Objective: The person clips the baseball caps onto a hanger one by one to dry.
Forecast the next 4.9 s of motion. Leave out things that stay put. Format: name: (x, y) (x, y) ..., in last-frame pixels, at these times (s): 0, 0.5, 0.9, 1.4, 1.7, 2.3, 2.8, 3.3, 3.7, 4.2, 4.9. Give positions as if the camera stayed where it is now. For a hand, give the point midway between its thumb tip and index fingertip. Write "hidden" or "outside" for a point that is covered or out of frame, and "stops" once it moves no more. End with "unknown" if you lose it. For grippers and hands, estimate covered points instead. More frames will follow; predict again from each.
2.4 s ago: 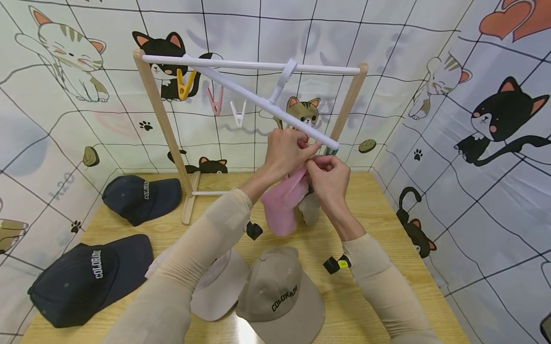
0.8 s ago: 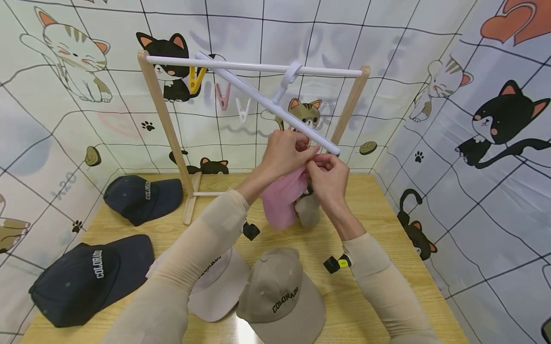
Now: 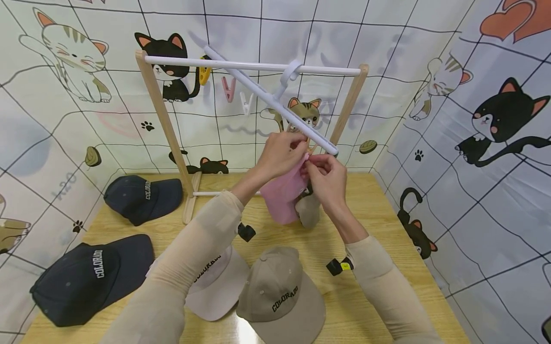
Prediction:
pink baseball cap: (283, 195) (285, 195) (293, 190) (280, 184) stops
left hand: (307, 148) (310, 146) (302, 160) (283, 185) (274, 201) (263, 237) (264, 259) (268, 273) (266, 273) (267, 271) (275, 262)
right hand: (312, 160) (312, 169) (317, 176) (316, 178) (312, 176) (303, 167) (301, 160) (299, 154) (299, 149) (298, 141) (297, 134)

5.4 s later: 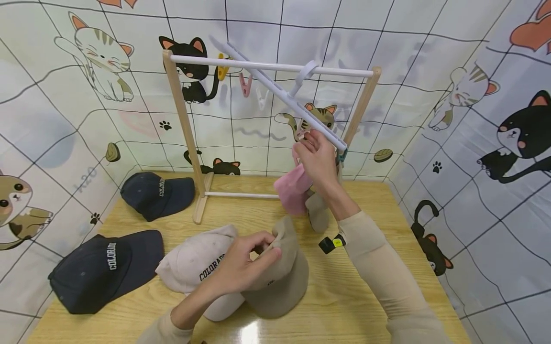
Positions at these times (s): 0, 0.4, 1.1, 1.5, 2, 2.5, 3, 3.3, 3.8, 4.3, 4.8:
khaki baseball cap: (277, 272) (275, 270) (271, 271) (271, 273) (268, 275) (265, 274) (262, 267) (260, 259) (258, 235) (256, 210) (249, 189)
white clip hanger: (288, 99) (288, 99) (287, 100) (287, 100) (287, 100) (285, 100) (272, 102) (264, 105) (261, 109) stops
left hand: (282, 253) (281, 249) (277, 250) (277, 252) (276, 254) (272, 253) (269, 246) (267, 236) (262, 208) (260, 177) (252, 157)
right hand: (308, 135) (303, 132) (294, 127) (296, 122) (299, 118) (294, 119) (285, 123) (280, 125) (281, 131) (280, 138) (280, 141)

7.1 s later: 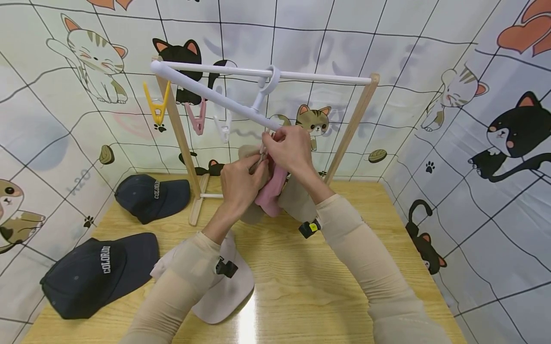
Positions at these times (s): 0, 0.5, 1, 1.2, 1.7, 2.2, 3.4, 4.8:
khaki baseball cap: (250, 186) (251, 186) (248, 188) (249, 188) (250, 184) (247, 180) (242, 168) (242, 168)
white clip hanger: (246, 112) (246, 112) (243, 112) (244, 112) (244, 113) (241, 113) (238, 104) (238, 104)
left hand: (268, 162) (269, 160) (271, 154) (271, 155) (271, 154) (268, 155) (223, 195) (194, 243)
right hand: (271, 140) (271, 140) (269, 142) (269, 142) (269, 143) (268, 146) (277, 160) (241, 153)

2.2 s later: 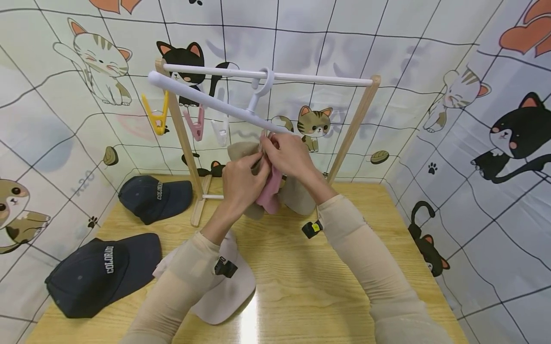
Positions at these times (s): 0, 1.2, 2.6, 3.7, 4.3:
khaki baseball cap: (248, 180) (243, 167) stops
left hand: (269, 156) (225, 196) (196, 243) stops
right hand: (270, 147) (278, 161) (243, 154) (220, 119) (214, 115)

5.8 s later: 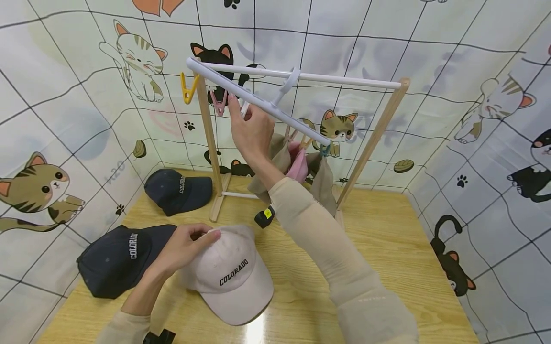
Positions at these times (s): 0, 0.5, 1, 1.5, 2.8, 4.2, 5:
white baseball cap: (227, 272) (227, 262) (224, 239) (228, 220) (246, 192) (250, 188) (253, 187)
white clip hanger: (265, 105) (266, 107) (269, 108) (271, 110) (274, 116) stops
left hand: (221, 237) (225, 231) (230, 213) (233, 192) (252, 160) (256, 154) (255, 152)
right hand: (239, 110) (240, 114) (243, 111) (249, 122) (255, 134) stops

